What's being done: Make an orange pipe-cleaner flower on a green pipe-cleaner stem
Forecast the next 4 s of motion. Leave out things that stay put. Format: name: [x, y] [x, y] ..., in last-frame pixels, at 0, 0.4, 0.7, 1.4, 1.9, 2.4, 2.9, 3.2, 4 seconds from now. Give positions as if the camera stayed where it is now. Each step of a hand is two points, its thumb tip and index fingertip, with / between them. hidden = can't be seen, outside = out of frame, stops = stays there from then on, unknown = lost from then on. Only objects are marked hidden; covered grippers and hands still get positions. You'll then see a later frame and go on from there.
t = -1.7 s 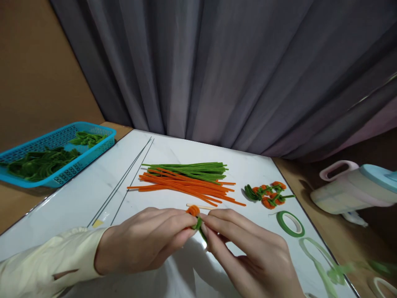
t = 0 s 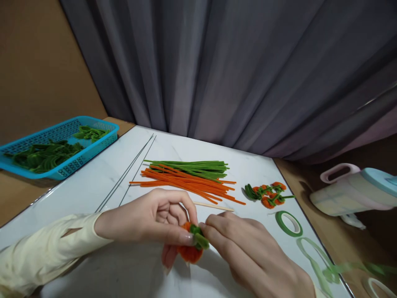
orange pipe-cleaner flower with green stem: [194, 241] [192, 245] [193, 249] [197, 239] [198, 233] [200, 225] [193, 224] [196, 227] [193, 222]
left hand: [197, 242]/[192, 229] [197, 245]/[191, 237] [193, 252]/[194, 248] [201, 239]/[198, 234] [200, 230]/[198, 227] [185, 193]/[176, 212] [178, 216]/[182, 228] [180, 220]/[188, 227] [190, 204]/[186, 223]
right hand: [227, 245]/[198, 236] [224, 248]/[204, 257] [222, 242]/[208, 264] [205, 231]/[211, 243] [211, 234]/[213, 241] [217, 229]/[209, 241] [206, 221]/[196, 226] [207, 213]/[204, 230] [205, 216]/[199, 226]

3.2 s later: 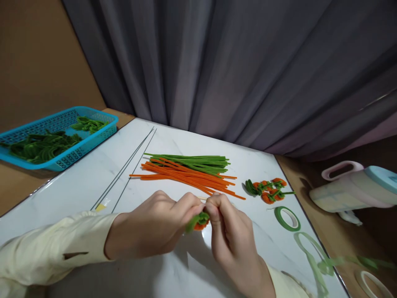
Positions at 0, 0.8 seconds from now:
left hand: [182, 214]/[190, 221] [192, 198]/[188, 217]

